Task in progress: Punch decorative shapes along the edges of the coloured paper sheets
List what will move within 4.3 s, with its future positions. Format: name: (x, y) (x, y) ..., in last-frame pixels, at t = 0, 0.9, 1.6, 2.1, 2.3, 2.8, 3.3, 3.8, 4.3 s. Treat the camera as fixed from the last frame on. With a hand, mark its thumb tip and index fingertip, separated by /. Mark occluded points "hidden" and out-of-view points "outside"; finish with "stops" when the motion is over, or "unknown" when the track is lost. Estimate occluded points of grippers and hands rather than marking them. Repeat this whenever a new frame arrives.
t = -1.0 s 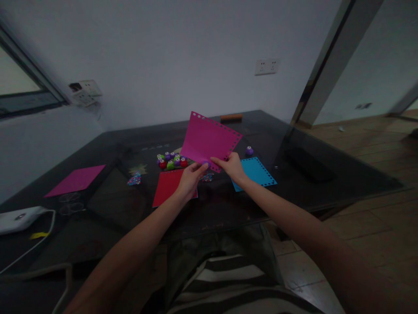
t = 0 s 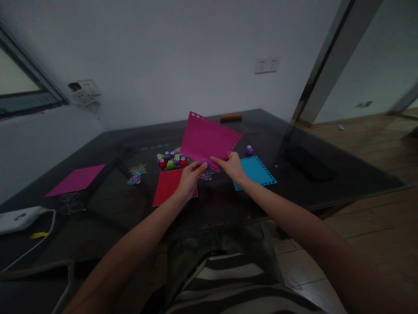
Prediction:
pink paper sheet with punched edges: (208, 140) (209, 141) (215, 136) (215, 135) (216, 136) (214, 136) (220, 132) (258, 126) (272, 128)
purple craft punch: (205, 163) (207, 163) (204, 164) (207, 170) (206, 169) (204, 166) (200, 163) (217, 152) (234, 147)
left hand: (208, 165)/(209, 163) (209, 165)/(210, 163) (209, 166)/(207, 163) (211, 170)/(212, 166) (210, 168)/(212, 167) (203, 162)/(208, 161) (206, 163)/(206, 159) (222, 156)/(222, 152) (237, 151)/(236, 148)
right hand: (210, 158)/(212, 156) (211, 157)/(213, 157) (215, 153)/(216, 151) (216, 152)/(217, 150) (216, 152)/(217, 150) (219, 149)/(217, 150) (226, 143)/(228, 138) (264, 135)/(265, 134) (279, 136)/(279, 135)

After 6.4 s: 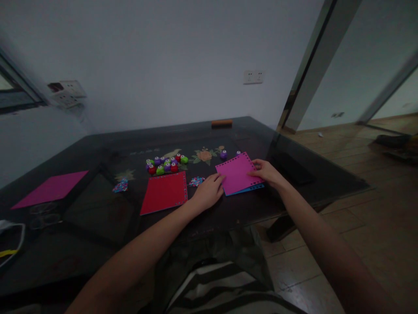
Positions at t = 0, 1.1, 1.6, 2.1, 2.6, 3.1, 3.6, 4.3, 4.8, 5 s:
left hand: (222, 186)/(227, 177) (225, 189)/(228, 180) (225, 189)/(228, 180) (226, 189)/(228, 181) (226, 189)/(228, 181) (227, 189)/(228, 180) (227, 190)/(228, 180) (192, 171)/(195, 167) (156, 173)/(158, 170) (158, 176)/(160, 172)
right hand: (247, 175)/(249, 165) (248, 176)/(248, 166) (247, 176)/(248, 166) (248, 175)/(247, 166) (253, 173)/(252, 167) (252, 172)/(251, 168) (252, 171)/(251, 168) (252, 166)/(251, 165) (233, 158)/(232, 158) (202, 166)/(200, 166)

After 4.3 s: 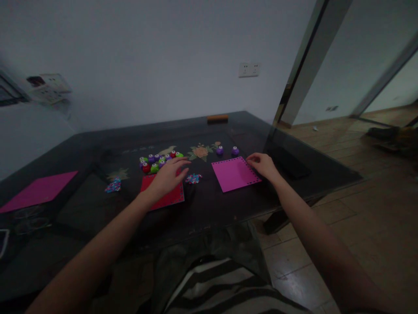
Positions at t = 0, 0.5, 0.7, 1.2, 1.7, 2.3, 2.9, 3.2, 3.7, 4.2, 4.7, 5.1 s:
red paper sheet: (165, 193) (165, 193) (165, 193) (165, 193) (160, 191) (159, 189) (156, 185) (153, 179) (162, 170) (161, 169) (153, 159) (122, 147)
left hand: (187, 169)/(191, 164) (150, 172)/(152, 168) (153, 175)/(154, 170) (153, 179)/(153, 174) (155, 187)/(155, 175) (155, 186)/(152, 174) (150, 171)/(146, 164) (148, 167)/(150, 162) (160, 181)/(164, 177) (163, 185)/(166, 184) (160, 176)/(158, 183) (144, 162)/(144, 165)
right hand: (248, 161)/(247, 161) (229, 154)/(228, 154) (198, 162)/(195, 163) (176, 162)/(181, 164) (173, 182)/(179, 172) (176, 180)/(174, 170) (175, 171)/(173, 164) (173, 164)/(172, 158) (178, 152)/(178, 150) (176, 150)/(180, 149) (184, 138)/(181, 149) (173, 160)/(175, 161)

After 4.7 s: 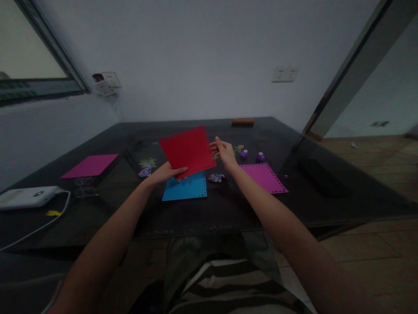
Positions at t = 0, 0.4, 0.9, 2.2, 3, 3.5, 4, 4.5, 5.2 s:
red paper sheet: (188, 152) (166, 137) (172, 141) (200, 142) (201, 144) (202, 144) (201, 144) (202, 144) (206, 147)
red craft punch: (194, 161) (194, 161) (193, 158) (224, 164) stops
left hand: (188, 169)/(185, 175) (176, 153)/(175, 157) (179, 156)/(179, 162) (207, 158)/(206, 159) (208, 164)/(206, 165) stops
right hand: (215, 137)/(210, 147) (199, 156)/(200, 157) (189, 165)/(196, 159) (223, 164)/(225, 159) (221, 167)/(223, 163) stops

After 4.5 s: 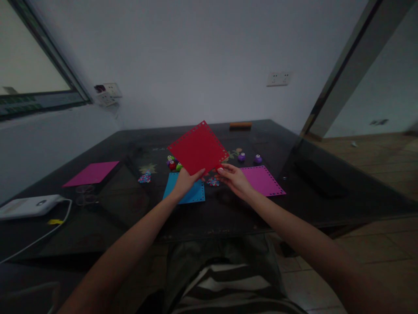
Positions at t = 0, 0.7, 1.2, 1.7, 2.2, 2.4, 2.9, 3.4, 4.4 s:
left hand: (205, 169)/(204, 167) (206, 171)/(205, 168) (207, 172)/(206, 171) stops

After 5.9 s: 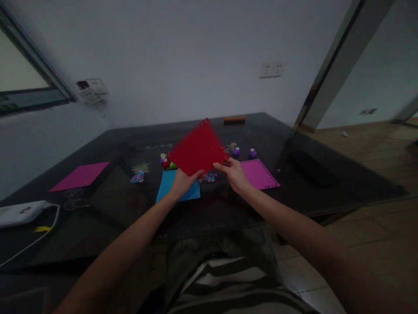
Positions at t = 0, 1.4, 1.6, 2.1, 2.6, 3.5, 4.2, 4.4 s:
red paper sheet: (199, 148) (195, 148) (195, 148) (196, 148) (196, 147) (193, 146) (188, 145) (188, 145)
right hand: (213, 164)/(216, 160) (211, 166)/(215, 161) (211, 166)/(215, 161) (212, 165)/(215, 159) (212, 165)/(215, 159) (210, 167)/(213, 161) (220, 155)/(214, 164) (221, 155)/(214, 165)

